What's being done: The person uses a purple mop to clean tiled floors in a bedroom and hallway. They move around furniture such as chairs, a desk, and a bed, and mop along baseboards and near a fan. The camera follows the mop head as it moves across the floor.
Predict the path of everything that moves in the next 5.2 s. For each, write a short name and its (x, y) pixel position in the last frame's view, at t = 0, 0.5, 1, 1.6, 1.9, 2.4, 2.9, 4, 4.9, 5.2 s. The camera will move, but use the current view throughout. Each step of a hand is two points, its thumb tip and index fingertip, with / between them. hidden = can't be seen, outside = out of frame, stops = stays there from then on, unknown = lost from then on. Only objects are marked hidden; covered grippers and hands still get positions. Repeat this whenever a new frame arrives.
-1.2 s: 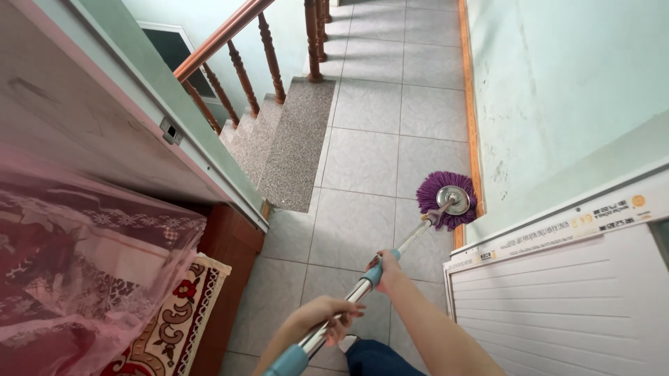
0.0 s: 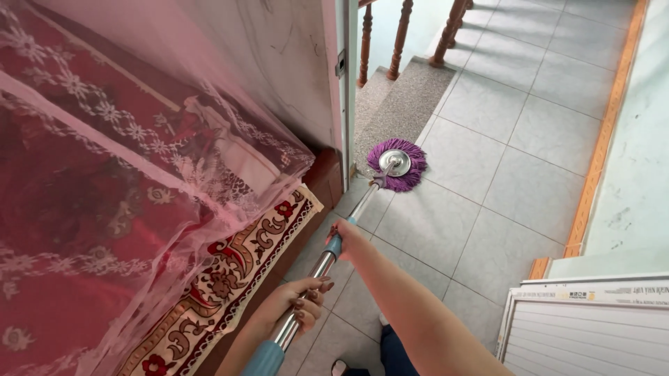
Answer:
purple spin mop with steel and blue handle: (354, 216) (360, 233) (414, 263) (456, 277) (416, 275) (329, 251) (336, 244) (542, 238) (493, 165) (452, 132)
left hand: (320, 279)/(325, 285) (324, 301)/(316, 317) (368, 318)/(352, 331) (403, 317)/(393, 325) (350, 318)/(348, 330) (270, 321)/(281, 337) (302, 325)/(297, 325) (518, 284)/(516, 284) (461, 173)/(462, 182) (425, 148)/(427, 155)
right hand: (333, 230)/(333, 231) (331, 235)/(335, 239) (380, 253)/(384, 257) (423, 266)/(428, 272) (382, 271)/(388, 274) (305, 262)/(305, 261) (312, 246)/(314, 251) (506, 237)/(509, 243) (459, 176)/(464, 175) (423, 148)/(426, 148)

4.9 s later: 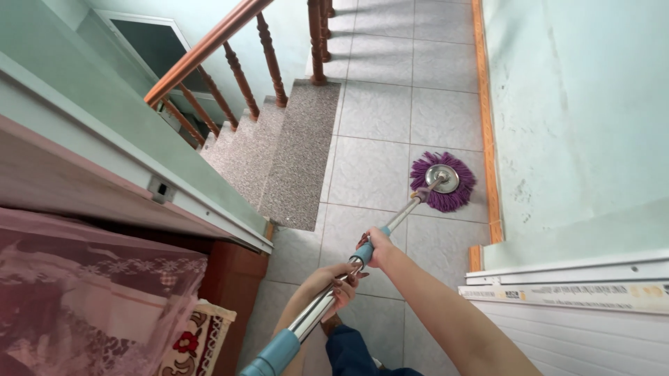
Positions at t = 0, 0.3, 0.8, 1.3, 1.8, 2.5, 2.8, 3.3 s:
purple spin mop with steel and blue handle: (389, 227) (339, 199) (318, 166) (351, 140) (402, 126) (452, 136) (413, 133) (331, 134)
left hand: (356, 263)/(361, 272) (311, 241)/(316, 247) (304, 207)/(306, 215) (353, 169)/(361, 182) (415, 156)/(404, 165) (451, 164)/(435, 180) (393, 164)/(390, 174) (322, 173)/(324, 184)
right hand: (364, 237)/(368, 235) (319, 214)/(322, 214) (304, 189)/(306, 187) (334, 166)/(338, 166) (382, 149)/(384, 149) (425, 150)/(424, 158) (385, 157)/(389, 153) (313, 164)/(315, 162)

